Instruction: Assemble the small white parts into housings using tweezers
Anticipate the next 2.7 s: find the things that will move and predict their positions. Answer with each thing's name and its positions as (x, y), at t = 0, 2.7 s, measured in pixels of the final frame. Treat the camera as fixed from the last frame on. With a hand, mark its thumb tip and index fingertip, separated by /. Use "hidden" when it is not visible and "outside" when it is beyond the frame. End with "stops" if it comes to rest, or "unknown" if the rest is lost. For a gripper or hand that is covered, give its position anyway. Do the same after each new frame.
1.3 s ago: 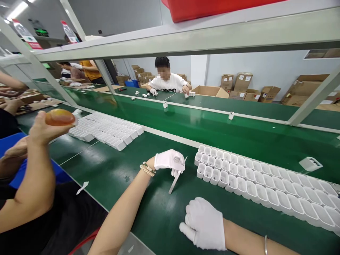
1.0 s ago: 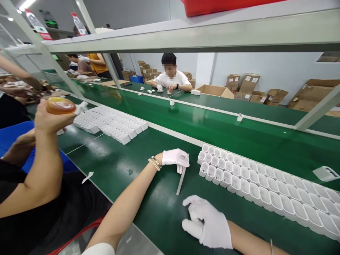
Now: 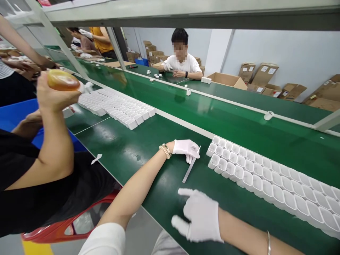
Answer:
metal tweezers: (191, 165) (195, 140)
left hand: (189, 147)/(190, 148) (204, 140)/(198, 145)
right hand: (172, 227)/(194, 236) (193, 190)/(186, 190)

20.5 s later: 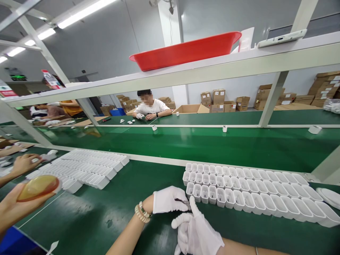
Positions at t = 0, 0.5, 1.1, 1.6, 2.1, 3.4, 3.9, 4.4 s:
right hand: (176, 215)/(169, 224) (189, 196)/(172, 230) (192, 196)/(172, 234) (195, 196)/(174, 229) (196, 195)/(174, 231) (194, 195)/(173, 233) stops

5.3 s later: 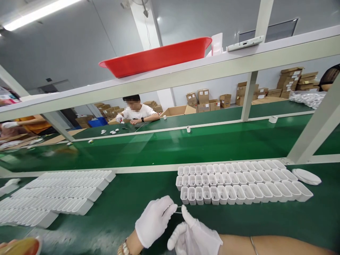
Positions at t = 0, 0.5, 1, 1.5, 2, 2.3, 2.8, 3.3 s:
metal tweezers: (170, 210) (169, 211) (163, 209) stops
left hand: (171, 202)/(169, 214) (172, 204)/(170, 215) (176, 209)/(176, 208) (176, 207)/(175, 208) stops

